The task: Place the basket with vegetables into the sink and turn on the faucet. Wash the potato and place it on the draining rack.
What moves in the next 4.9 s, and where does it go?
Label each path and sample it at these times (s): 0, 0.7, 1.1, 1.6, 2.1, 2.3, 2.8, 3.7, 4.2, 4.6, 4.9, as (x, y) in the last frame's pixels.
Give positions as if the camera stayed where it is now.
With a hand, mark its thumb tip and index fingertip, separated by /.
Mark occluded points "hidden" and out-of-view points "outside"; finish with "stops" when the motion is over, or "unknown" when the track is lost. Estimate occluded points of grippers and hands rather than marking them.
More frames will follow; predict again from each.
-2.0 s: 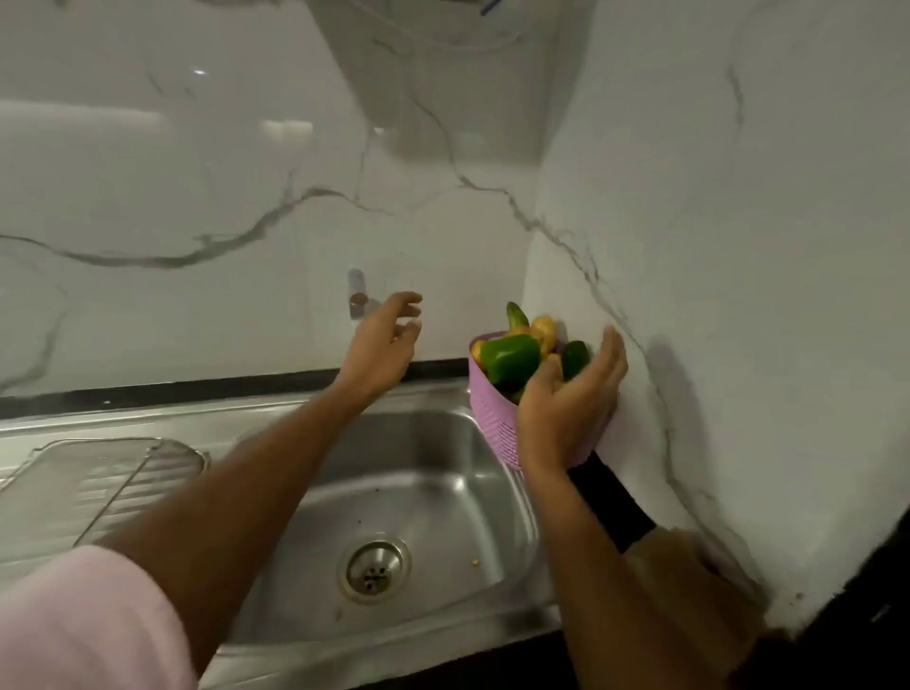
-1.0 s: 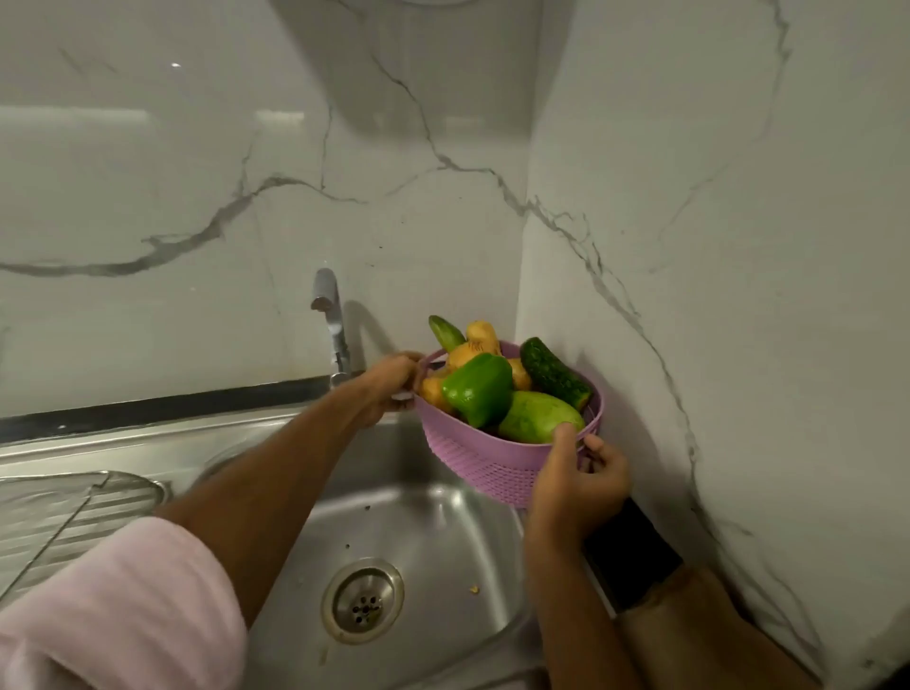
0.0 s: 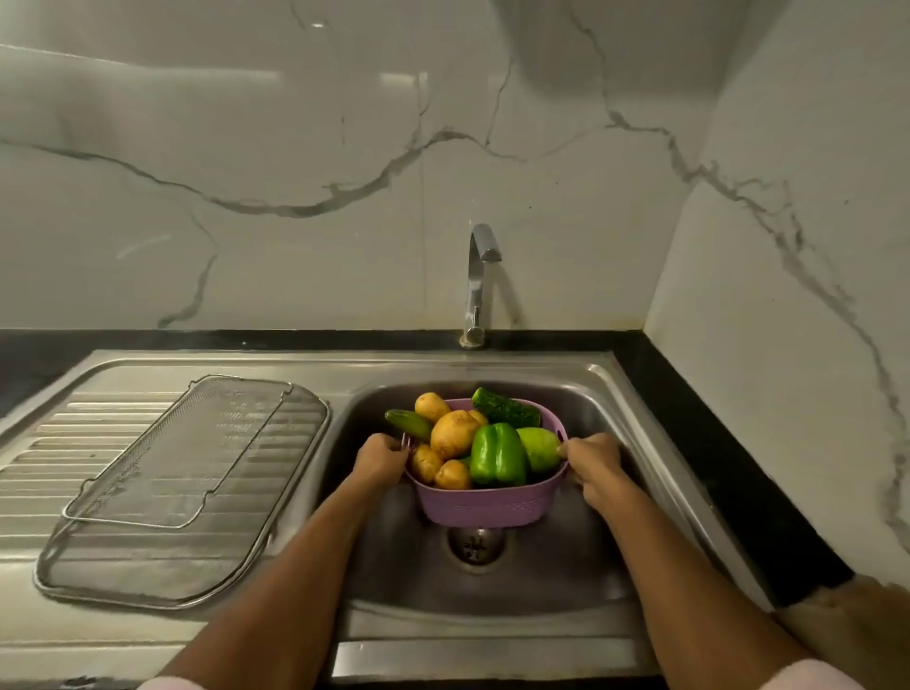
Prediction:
wire mesh draining rack: (189, 487) (189, 487) (189, 487) (189, 487) (189, 487) (189, 487) (189, 487) (233, 432) (195, 413) (197, 450) (196, 449)
left hand: (403, 460)/(407, 473) (401, 457)/(407, 463) (404, 461)/(407, 464) (398, 463)/(407, 461) (400, 462)/(406, 460) (399, 461)/(404, 459) (360, 416)/(359, 378) (174, 396)/(169, 406) (39, 412)/(86, 391) (73, 504)/(99, 469) (73, 467)/(43, 434)
right hand: (563, 458)/(565, 457) (458, 318)/(472, 295) (467, 320)/(469, 328) (463, 321)/(470, 317) (462, 322)/(470, 316) (470, 327)/(471, 318) (415, 393)/(409, 383) (327, 413)/(324, 411) (303, 405)/(295, 396) (299, 437)/(277, 425) (308, 439)/(286, 409)

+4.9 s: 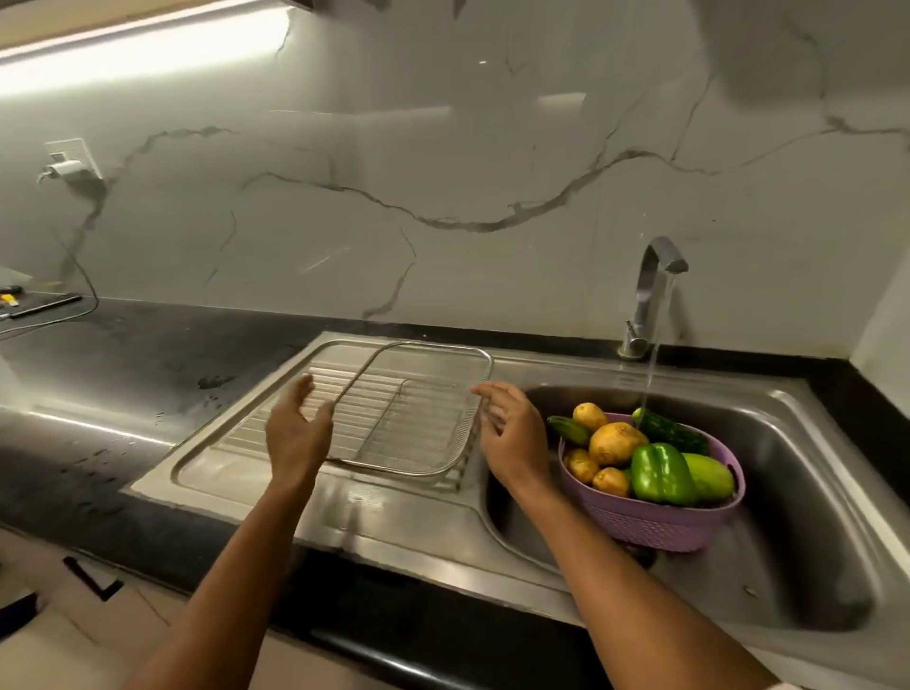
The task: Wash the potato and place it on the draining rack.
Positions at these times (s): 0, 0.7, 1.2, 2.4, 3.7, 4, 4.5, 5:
large yellow potato: (617, 444) (623, 438) (622, 408) (626, 395) (640, 392) (637, 391) (632, 390) (626, 395)
left hand: (331, 407)/(315, 382) (625, 443)/(622, 423) (636, 427)/(620, 387) (644, 408)/(623, 374) (648, 380)/(654, 375) (626, 371)/(636, 382) (649, 379)/(654, 373) (604, 372)/(623, 383)
right hand: (484, 416)/(470, 388) (673, 408)/(663, 392) (659, 395)/(657, 387) (647, 382)/(642, 369) (657, 372)/(642, 380) (647, 371)/(637, 378) (654, 366)/(643, 379) (631, 375)/(632, 378)

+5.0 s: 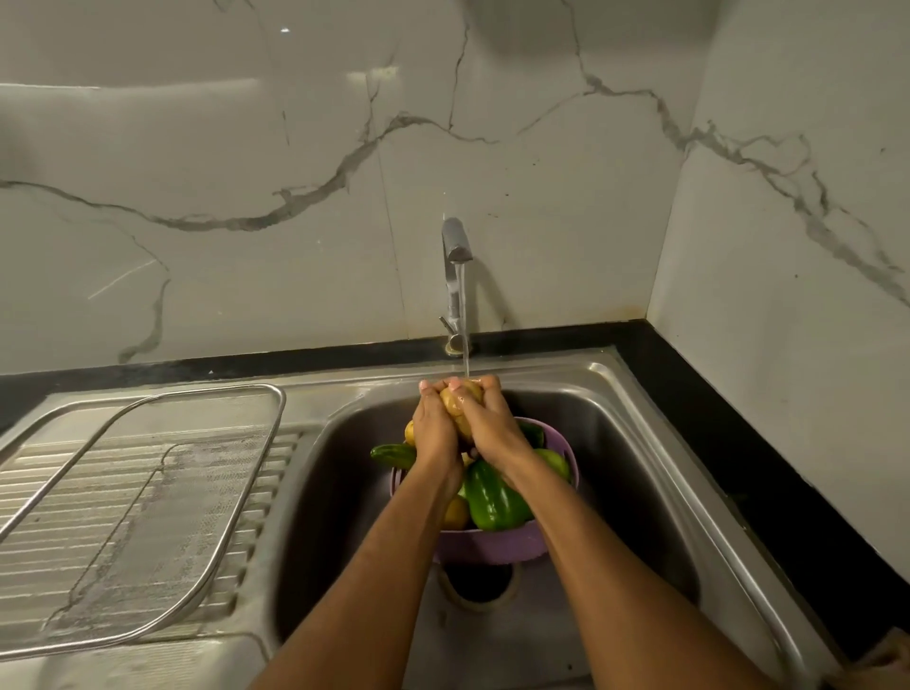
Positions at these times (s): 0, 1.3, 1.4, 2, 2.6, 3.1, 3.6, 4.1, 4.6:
large yellow potato: (461, 403) (476, 394) (475, 390) (469, 383) (466, 387) (473, 388) (463, 406) (477, 403) (480, 403)
left hand: (430, 384)/(455, 389) (459, 371)/(467, 379) (465, 371)/(468, 373) (480, 372)/(475, 360) (444, 369)/(462, 375) (447, 363)/(468, 362) (447, 376)/(460, 378) (474, 374)/(479, 370) (483, 379)/(488, 372)
right hand: (457, 384)/(461, 384) (500, 364)/(479, 390) (501, 364)/(478, 387) (490, 364)/(466, 377) (447, 382)/(468, 349) (440, 400)/(468, 365) (447, 434)/(461, 364) (462, 414)/(476, 365) (459, 422)/(473, 371)

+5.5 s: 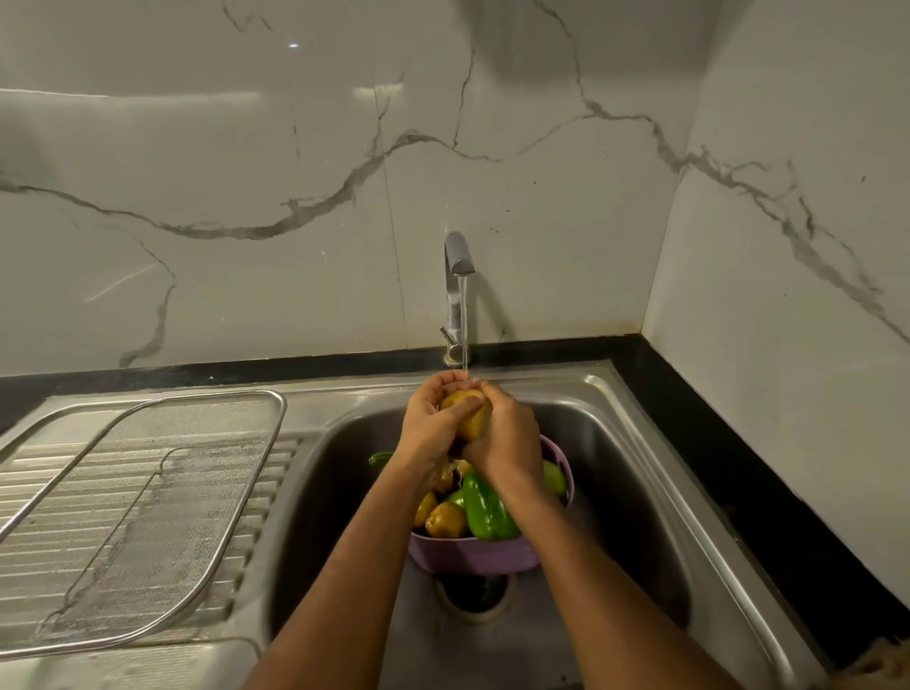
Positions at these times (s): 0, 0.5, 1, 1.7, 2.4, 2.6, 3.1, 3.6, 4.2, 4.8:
large yellow potato: (466, 414) (471, 412) (462, 413) (463, 414) (460, 397) (455, 400) (467, 408) (464, 415) (460, 400) (467, 404)
left hand: (480, 395)/(471, 377) (480, 400)/(476, 375) (478, 384)/(465, 379) (468, 382)/(474, 379) (426, 370)/(457, 390) (420, 371)/(452, 394) (441, 377)/(468, 401) (438, 383)/(465, 406) (440, 390)/(434, 368) (442, 406)/(448, 390)
right hand: (449, 432)/(468, 385) (452, 437)/(475, 381) (456, 427)/(468, 383) (453, 425)/(467, 373) (451, 411)/(455, 362) (450, 401)/(451, 364) (485, 374)/(473, 385) (479, 383)/(473, 390) (477, 369)/(475, 374) (479, 389)/(485, 379)

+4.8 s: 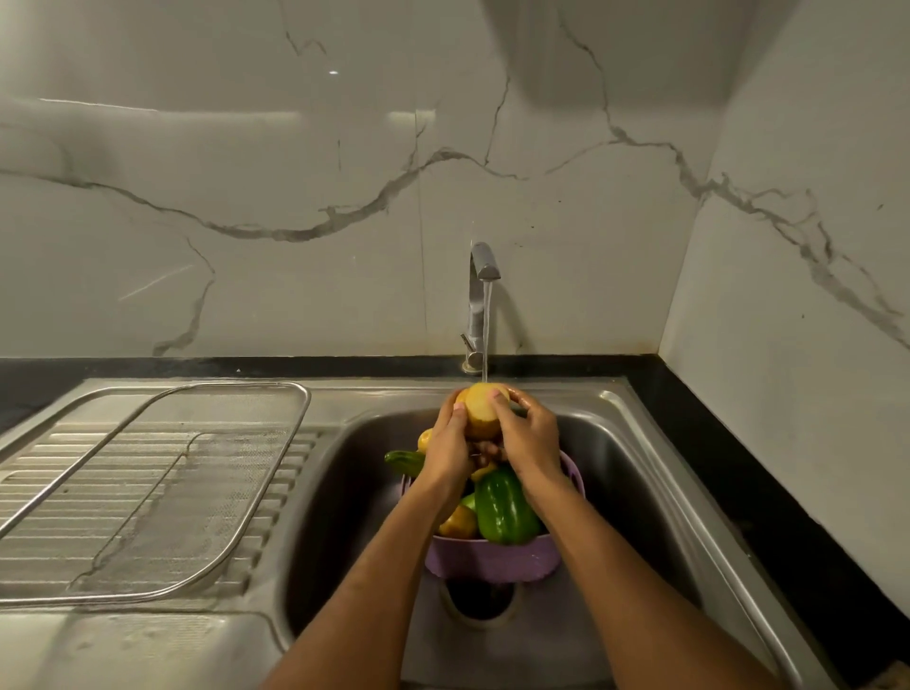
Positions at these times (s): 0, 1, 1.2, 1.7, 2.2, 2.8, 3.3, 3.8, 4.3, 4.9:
left hand: (459, 408)/(465, 394) (468, 405)/(488, 403) (459, 404)/(476, 404) (448, 394)/(464, 406) (456, 398)/(475, 401) (445, 396)/(470, 407) (465, 399)/(484, 415) (473, 387)/(484, 399) (474, 403)/(487, 392) (464, 406)/(475, 405)
right hand: (496, 393)/(502, 386) (499, 394)/(508, 407) (498, 398)/(501, 405) (488, 401)/(494, 397) (497, 397)/(505, 405) (481, 404)/(498, 407) (490, 406)/(490, 389) (501, 386)/(510, 398) (503, 390)/(504, 390) (472, 402)/(468, 386)

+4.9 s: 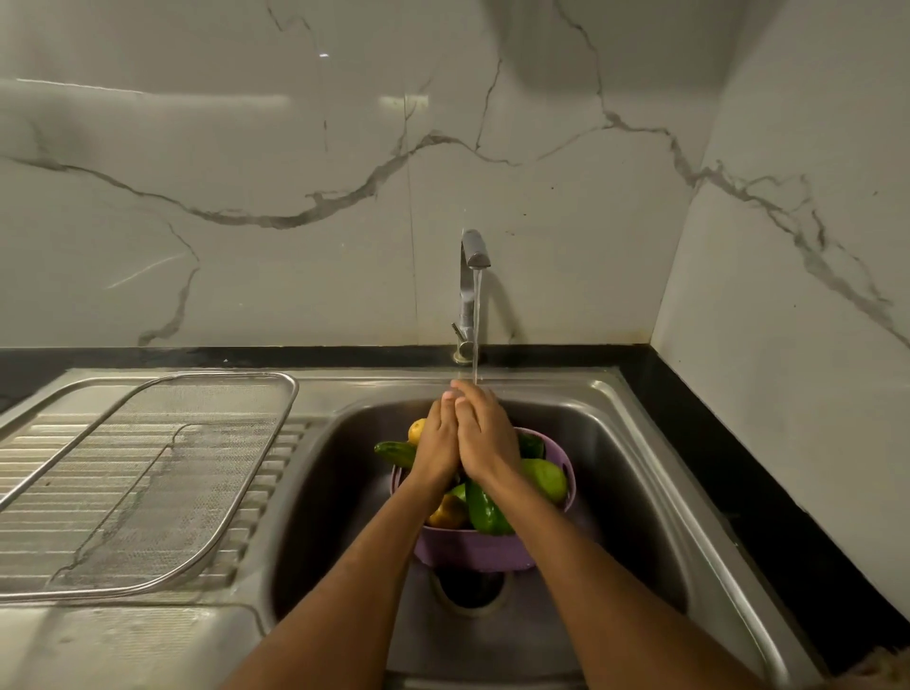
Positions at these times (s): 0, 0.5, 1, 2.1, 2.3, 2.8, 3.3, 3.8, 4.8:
large yellow potato: (479, 396) (476, 388) (477, 405) (483, 406) (485, 408) (484, 403) (491, 398) (496, 406) (485, 409)
left hand: (456, 396)/(467, 394) (468, 380)/(478, 380) (455, 377)/(476, 405) (480, 400)/(487, 397) (482, 399)/(487, 396) (470, 390)/(483, 395) (465, 389)/(486, 399) (476, 399)/(488, 391) (466, 405)/(479, 411)
right hand: (464, 392)/(460, 376) (489, 376)/(463, 394) (502, 373)/(486, 399) (515, 379)/(491, 401) (515, 381)/(488, 406) (515, 372)/(490, 396) (525, 370)/(503, 384) (528, 378)/(503, 396) (514, 374)/(495, 397)

